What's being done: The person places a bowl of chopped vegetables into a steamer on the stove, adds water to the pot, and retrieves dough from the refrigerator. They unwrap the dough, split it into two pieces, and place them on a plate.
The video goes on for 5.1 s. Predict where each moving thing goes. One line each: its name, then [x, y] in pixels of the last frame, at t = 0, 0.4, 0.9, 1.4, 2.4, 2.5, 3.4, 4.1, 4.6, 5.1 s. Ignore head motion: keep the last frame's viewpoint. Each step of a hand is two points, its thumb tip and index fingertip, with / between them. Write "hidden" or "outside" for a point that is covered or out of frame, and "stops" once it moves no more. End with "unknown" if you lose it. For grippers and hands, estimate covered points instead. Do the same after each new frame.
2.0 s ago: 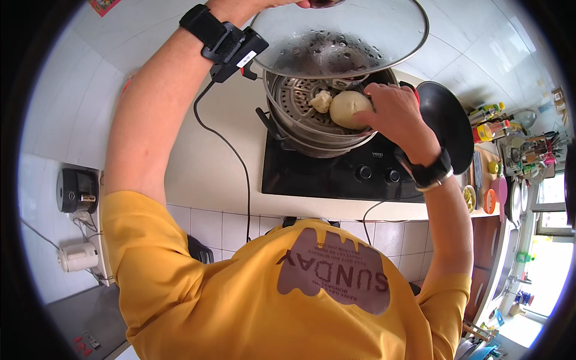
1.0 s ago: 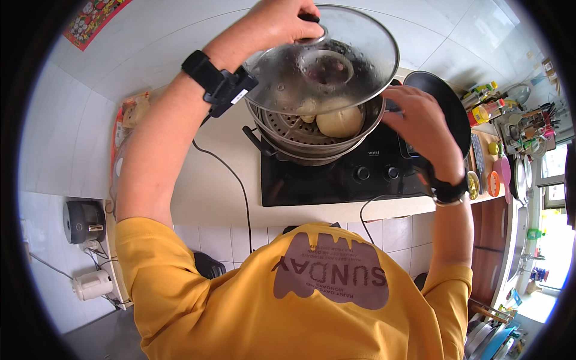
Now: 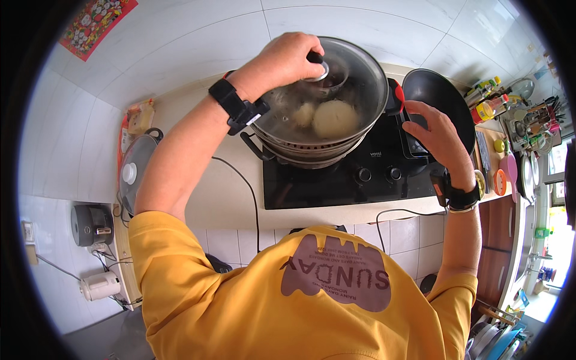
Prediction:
glass lid with black knob: [317, 90] [314, 77] [313, 94] [314, 94] [317, 69] [321, 65] [442, 109] stops
steel steamer tier with red handles: [315, 101] [315, 101] [315, 101] [315, 101] [318, 83] [322, 80] [440, 114] stops
large round steamed bun: [335, 120] [335, 120] [335, 120] [335, 120] [344, 95] [348, 90] [452, 129] stops
small torn piece of bun: [304, 114] [304, 114] [304, 114] [304, 114] [310, 86] [314, 81] [435, 122] stops
left hand: [321, 68]/[318, 54] [314, 51]/[312, 38] [319, 76]/[316, 61] [323, 80]/[318, 62] [217, 41]/[220, 51] [217, 34]/[220, 44] [388, 81]/[389, 81] [415, 92]/[406, 80] [330, 205]/[334, 208] [313, 193]/[319, 194]
right hand: [410, 124]/[409, 103] [411, 119]/[413, 94] [407, 122]/[407, 94] [402, 115]/[403, 92] [413, 64]/[407, 77] [419, 61]/[412, 72] [483, 113]/[477, 115] [478, 116]/[475, 113] [514, 181]/[506, 164] [494, 248]/[491, 242]

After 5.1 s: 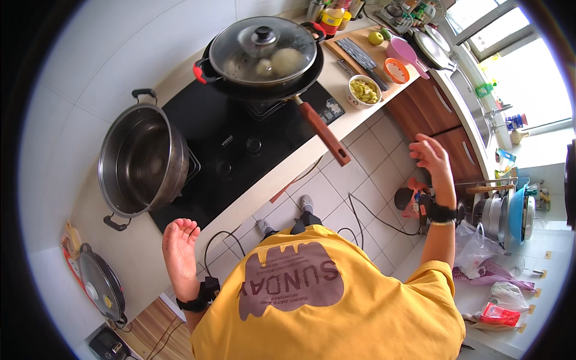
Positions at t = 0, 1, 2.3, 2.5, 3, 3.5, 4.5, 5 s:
glass lid with black knob: [263, 50] [263, 50] [262, 52] [259, 55] [263, 31] [242, 16] [227, 36] [246, 34]
small torn piece of bun: [264, 67] [264, 67] [264, 67] [264, 67] [264, 67] [316, 53] [379, 45] [373, 59]
white bowl of chopped vegetables: [364, 91] [356, 88] [353, 87] [348, 86] [349, 81] stops
left hand: [172, 227]/[180, 223] [247, 226]/[252, 222] [266, 37]/[243, 30] [265, 40]/[248, 37] [256, 13]/[244, 12] outside [210, 19]/[198, 18] [230, 12]/[212, 12]
right hand: [424, 142]/[417, 137] [358, 101]/[353, 102] [364, 98]/[358, 100] [361, 94]/[355, 95] [372, 72]/[372, 75] [267, 74]/[264, 73] [379, 48]/[379, 45] [374, 65]/[374, 58]

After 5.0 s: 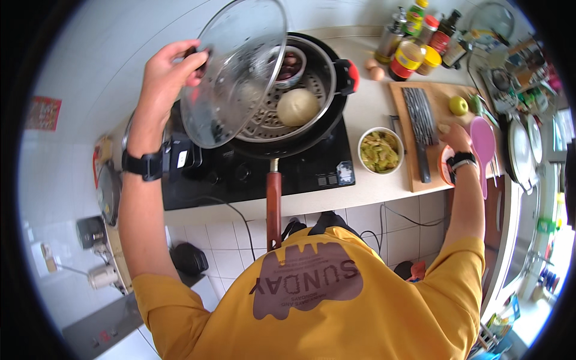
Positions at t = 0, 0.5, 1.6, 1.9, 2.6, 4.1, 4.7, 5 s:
glass lid with black knob: [235, 72] [215, 76] [159, 139] [151, 148] [171, 129] [275, 86] stops
white bowl of chopped vegetables: [381, 151] [381, 151] [267, 88] [259, 95] [261, 100] stops
left hand: [203, 53]/[199, 43] [180, 57]/[177, 48] [124, 137]/[125, 124] [120, 151]/[120, 138] [136, 124]/[137, 112] [277, 71]/[269, 59] [275, 69]/[265, 62] [277, 68]/[267, 64]
right hand: [442, 136]/[447, 127] [401, 167]/[401, 165] [297, 95]/[297, 101] [278, 101]/[278, 106] [288, 78]/[292, 83] [398, 129]/[389, 121] [416, 151]/[407, 141] [424, 171]/[418, 160]

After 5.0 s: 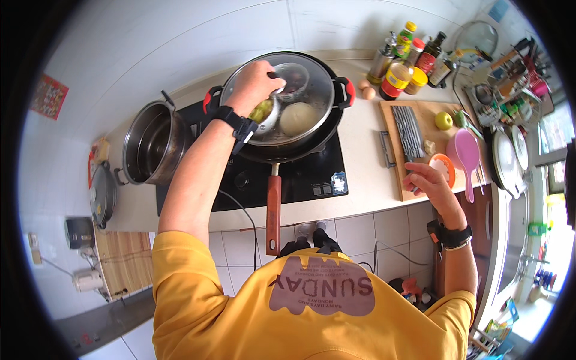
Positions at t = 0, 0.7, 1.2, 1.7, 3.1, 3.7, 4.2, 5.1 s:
glass lid with black knob: [279, 98] [263, 87] stops
pink plastic water ladle: [464, 149] [461, 149] [516, 206] [531, 230] [531, 258] stops
left hand: [282, 82]/[273, 78] [173, 145]/[170, 125] [484, 236]/[474, 229] [521, 245]/[518, 244] [524, 257]/[520, 258] stops
right hand: [413, 175]/[407, 167] [469, 180]/[458, 180] [503, 240]/[497, 236] [513, 257]/[514, 249] [520, 256]/[519, 255] stops

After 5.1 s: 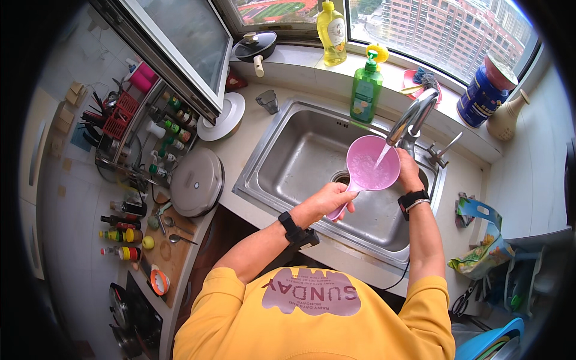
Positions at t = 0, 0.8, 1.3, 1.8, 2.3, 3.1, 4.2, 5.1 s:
pink plastic water ladle: [373, 163] [373, 166] [373, 166] [373, 166] [375, 165] [372, 162] [369, 158] [374, 181]
left hand: [356, 192]/[355, 199] [354, 193]/[353, 200] [355, 193]/[354, 200] [355, 193]/[354, 200] [370, 183]/[367, 194] [354, 187]/[352, 196] [350, 184]/[352, 192] [353, 204]/[351, 212]
right hand: [390, 155]/[391, 154] [392, 155]/[393, 153] [393, 155]/[393, 153] [393, 155]/[394, 154] [406, 141]/[398, 142] [394, 151]/[396, 150] [393, 146]/[395, 147] [399, 148]/[400, 148]

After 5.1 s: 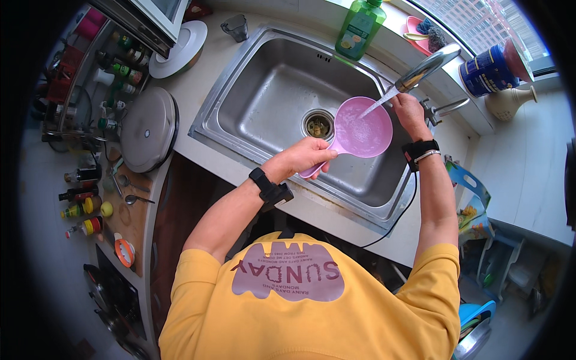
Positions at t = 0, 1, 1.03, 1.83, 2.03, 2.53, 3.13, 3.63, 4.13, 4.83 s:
pink plastic water ladle: [363, 128] [140, 323] [139, 327] [115, 346] [114, 340] [109, 333] [107, 333] [120, 346] [138, 356] [107, 342]
left hand: [336, 152]/[332, 161] [160, 334]/[167, 334] [159, 339]/[164, 339] [122, 349]/[123, 349] [120, 344]/[121, 344] [117, 339]/[118, 340] [118, 342]/[114, 339] [129, 352]/[131, 350] [145, 358]/[145, 357] outside/[123, 355]
right hand: [391, 94]/[390, 95] [191, 246]/[190, 239] [182, 256]/[181, 250] [144, 275]/[145, 272] [146, 274]/[147, 269] [164, 303]/[165, 298] [161, 312]/[161, 307] [160, 308]/[161, 303] [166, 302]/[167, 297] [177, 312]/[177, 307]

